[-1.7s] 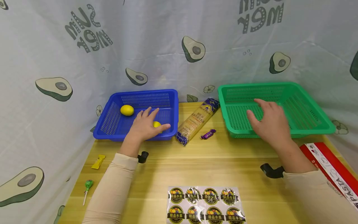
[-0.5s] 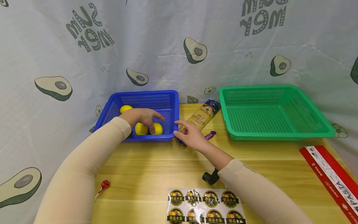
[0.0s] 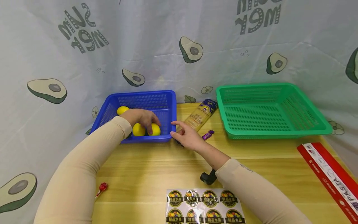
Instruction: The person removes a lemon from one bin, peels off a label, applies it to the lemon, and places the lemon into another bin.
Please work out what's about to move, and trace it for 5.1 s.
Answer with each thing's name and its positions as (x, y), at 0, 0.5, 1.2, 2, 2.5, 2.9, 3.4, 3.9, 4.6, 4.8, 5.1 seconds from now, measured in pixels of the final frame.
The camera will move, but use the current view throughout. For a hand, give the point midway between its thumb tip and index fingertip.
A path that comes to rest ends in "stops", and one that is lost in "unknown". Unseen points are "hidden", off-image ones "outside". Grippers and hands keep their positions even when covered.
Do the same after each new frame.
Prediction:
yellow lemon: (154, 130) (153, 125) (144, 123) (182, 161) (201, 159) stops
sheet of round labels: (204, 209) (204, 209) (204, 209) (204, 209) (204, 209) (203, 210) (200, 205) (199, 201) (196, 198) stops
round black and gold label: (228, 198) (228, 198) (228, 198) (228, 198) (228, 198) (228, 198) (221, 194) (219, 190) (218, 190) (220, 188) (214, 181)
left hand: (163, 130) (162, 126) (153, 122) (192, 159) (212, 160) (212, 160) (212, 182) (209, 197) (207, 194) stops
right hand: (177, 128) (177, 128) (176, 128) (215, 144) (233, 186) (233, 199) (226, 194) (223, 190) (224, 187) (226, 185) (228, 182)

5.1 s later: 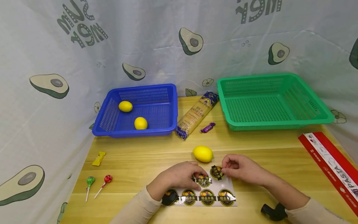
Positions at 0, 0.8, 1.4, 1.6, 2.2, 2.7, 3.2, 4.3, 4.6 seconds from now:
yellow lemon: (203, 154) (203, 154) (203, 154) (203, 154) (203, 154) (203, 153) (202, 151) (197, 146) (189, 151)
round black and gold label: (217, 172) (206, 156) (204, 153) (204, 153) (203, 153) (203, 153) (203, 152) (201, 147) (192, 152)
left hand: (212, 185) (210, 168) (208, 165) (208, 165) (208, 164) (207, 164) (206, 157) (203, 149) (204, 148)
right hand: (230, 172) (215, 154) (212, 149) (212, 149) (212, 149) (211, 149) (212, 146) (205, 137) (199, 141)

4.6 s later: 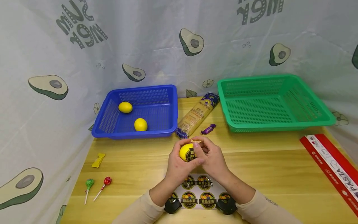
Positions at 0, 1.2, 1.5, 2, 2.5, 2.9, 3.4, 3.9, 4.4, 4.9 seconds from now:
yellow lemon: (189, 152) (202, 149) (200, 145) (199, 144) (197, 149) (199, 151) (218, 132) (242, 111) (245, 113) (241, 113)
round black and gold label: (192, 154) (204, 151) (200, 146) (198, 146) (194, 152) (199, 155) (223, 136) (249, 111) (250, 112) (249, 106)
left hand: (205, 149) (208, 151) (203, 148) (204, 148) (203, 151) (207, 153) (225, 133) (251, 112) stops
right hand: (199, 143) (210, 134) (203, 140) (209, 137) (214, 140) (268, 134) (288, 122) stops

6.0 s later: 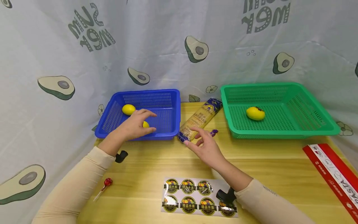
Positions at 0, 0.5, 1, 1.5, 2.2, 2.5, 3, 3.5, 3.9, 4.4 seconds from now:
yellow lemon: (144, 126) (144, 126) (144, 128) (143, 128) (147, 113) (148, 123) (174, 167) (200, 165) (204, 163) (203, 162)
left hand: (162, 124) (150, 123) (152, 126) (151, 129) (155, 114) (158, 125) (186, 169) (210, 165) (213, 164) (213, 162)
right hand: (194, 136) (180, 123) (180, 124) (180, 124) (180, 124) (180, 124) (181, 123) (210, 152) (217, 189) (212, 192)

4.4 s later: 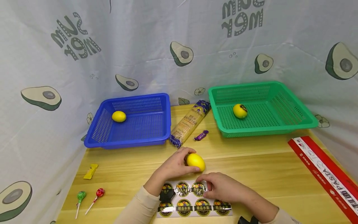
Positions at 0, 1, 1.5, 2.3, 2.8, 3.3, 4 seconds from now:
round black and gold label: (199, 189) (202, 190) (202, 191) (203, 187) (202, 169) (196, 160) (196, 160)
left hand: (205, 162) (200, 198) (200, 198) (205, 184) (202, 174) (198, 164) (198, 165)
right hand: (206, 191) (208, 190) (208, 189) (212, 183) (214, 172) (208, 157) (206, 157)

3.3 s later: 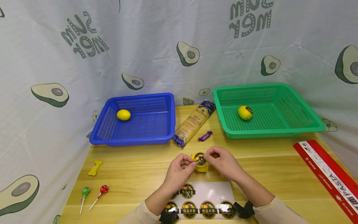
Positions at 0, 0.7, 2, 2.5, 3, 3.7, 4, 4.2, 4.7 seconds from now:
yellow lemon: (200, 162) (200, 162) (199, 161) (196, 147) (196, 149) (189, 154) (190, 154) (190, 154) (194, 148)
round black and gold label: (200, 160) (199, 160) (198, 159) (197, 149) (197, 151) (190, 160) (190, 160) (191, 155) (195, 147)
left hand: (202, 165) (201, 166) (200, 162) (201, 145) (201, 146) (199, 146) (193, 144) (190, 141) (201, 147)
right hand: (212, 158) (210, 158) (209, 156) (205, 142) (203, 140) (202, 147) (201, 146) (200, 141) (201, 139)

